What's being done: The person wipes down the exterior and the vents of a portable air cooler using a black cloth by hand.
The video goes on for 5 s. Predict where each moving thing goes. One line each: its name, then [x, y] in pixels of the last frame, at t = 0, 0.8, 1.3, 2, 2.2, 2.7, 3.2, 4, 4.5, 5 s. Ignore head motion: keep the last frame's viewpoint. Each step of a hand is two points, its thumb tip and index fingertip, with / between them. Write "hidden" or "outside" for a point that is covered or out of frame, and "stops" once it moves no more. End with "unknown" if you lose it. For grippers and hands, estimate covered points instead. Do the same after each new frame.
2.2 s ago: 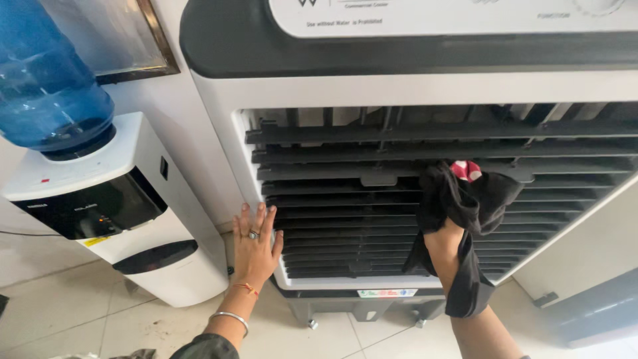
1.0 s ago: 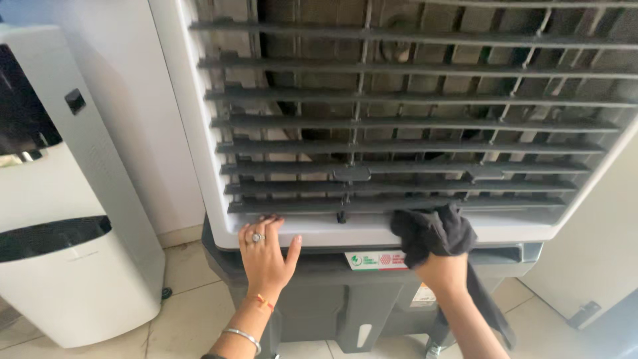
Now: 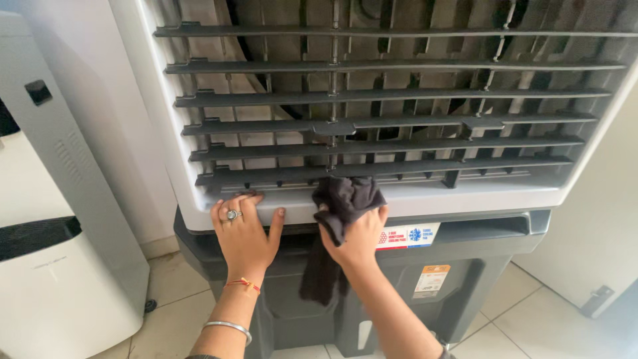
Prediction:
black cloth: [346, 204] [366, 200] [465, 211] [466, 205] [525, 198] [453, 251] [508, 241] [346, 274] [307, 261] [271, 277]
left hand: [281, 208]/[258, 197] [318, 210]/[313, 200] [319, 212]/[315, 195] [321, 211]/[316, 195] [320, 210]/[315, 194] [324, 211]/[319, 197] [332, 219]/[320, 194] [323, 268]/[317, 245] [334, 268]/[297, 245] [327, 251]/[289, 249]
right hand: [330, 215]/[340, 190] [339, 204]/[363, 177] [441, 217]/[441, 193] [468, 201]/[473, 184] [511, 198]/[516, 184] [447, 261]/[455, 237] [494, 255]/[507, 225] [315, 274]/[313, 259] [341, 263]/[333, 243] [385, 206]/[412, 181]

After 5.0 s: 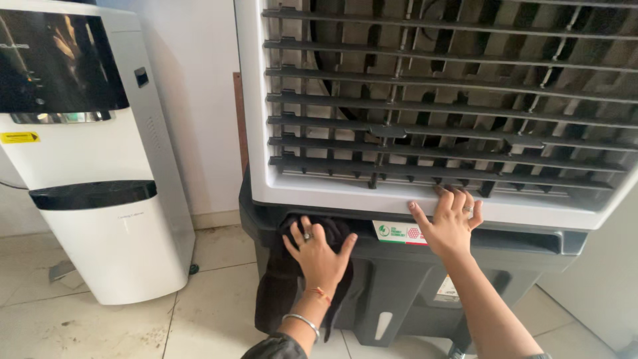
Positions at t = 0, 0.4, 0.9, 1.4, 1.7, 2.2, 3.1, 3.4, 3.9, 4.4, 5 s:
black cloth: [304, 249] [365, 267] [270, 234] [275, 247] [298, 261] [402, 277] [272, 275] [266, 240] [280, 180] [275, 194] [276, 227]
left hand: [355, 236]/[322, 229] [356, 256]/[349, 231] [283, 245]/[269, 225] [247, 210]/[239, 205] [285, 242]/[288, 245] [368, 255]/[376, 262] [258, 231]/[272, 229] [274, 204]/[294, 211] [286, 183]/[298, 193] [297, 194]/[311, 201] [280, 231]/[292, 232]
right hand: [412, 205]/[441, 188] [411, 209]/[442, 186] [412, 209]/[443, 187] [410, 210]/[441, 189] [406, 208]/[437, 186] [407, 208]/[436, 183] [437, 201]/[462, 199] [378, 194]/[406, 188] [308, 195]/[335, 194] [306, 193]/[334, 191] [313, 193]/[339, 184]

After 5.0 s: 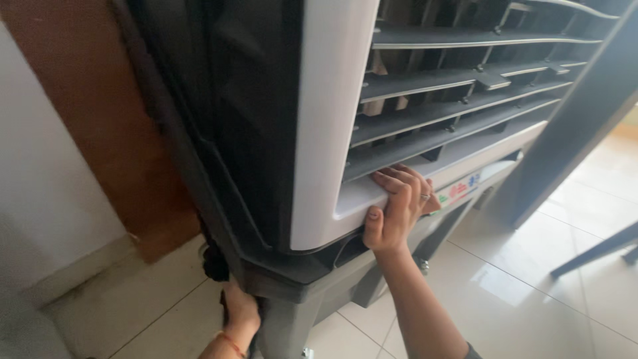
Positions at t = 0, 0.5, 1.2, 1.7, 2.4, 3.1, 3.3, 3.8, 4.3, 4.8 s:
black cloth: [216, 265] [244, 352] [453, 265] [421, 182] [451, 216] [484, 192] [463, 213] [381, 265] [347, 312] [351, 306]
left hand: [231, 266]/[240, 257] [261, 303]/[275, 300] [474, 289]/[431, 265] [404, 222]/[369, 183] [409, 216]/[363, 190] [408, 222]/[362, 181] [408, 220]/[362, 179] [407, 216]/[364, 176] stops
right hand: [373, 208]/[380, 175] [365, 206]/[370, 173] [439, 286]/[470, 240] [423, 174]/[440, 146] [410, 211]/[414, 202] [485, 167]/[479, 164] [440, 185]/[436, 182] [352, 232]/[352, 229] [307, 289]/[303, 285] [365, 254]/[353, 249]

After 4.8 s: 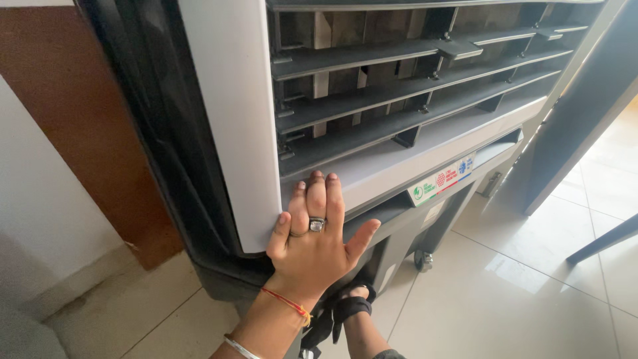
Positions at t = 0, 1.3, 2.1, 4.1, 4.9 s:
black cloth: [339, 309] [479, 199] hidden hidden hidden
left hand: [374, 219]/[329, 178] [359, 291]/[323, 245] [314, 161]/[357, 170] unknown
right hand: [354, 255]/[342, 250] [469, 177]/[449, 175] unknown

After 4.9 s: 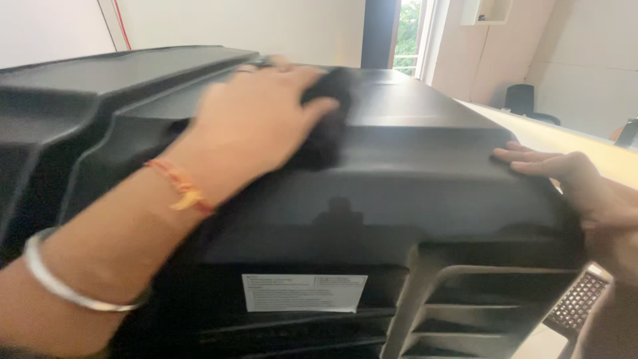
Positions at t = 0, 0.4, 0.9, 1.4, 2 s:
black cloth: [321, 125] [221, 101] [331, 169] [359, 192] [332, 352]
left hand: [322, 111]/[312, 81] [219, 98]/[205, 75] [459, 138]/[432, 119] [431, 187]/[447, 153] outside
right hand: [573, 169]/[517, 168] [573, 236]/[486, 180] [545, 235]/[446, 199] [502, 222]/[521, 185] [337, 227]/[365, 193]

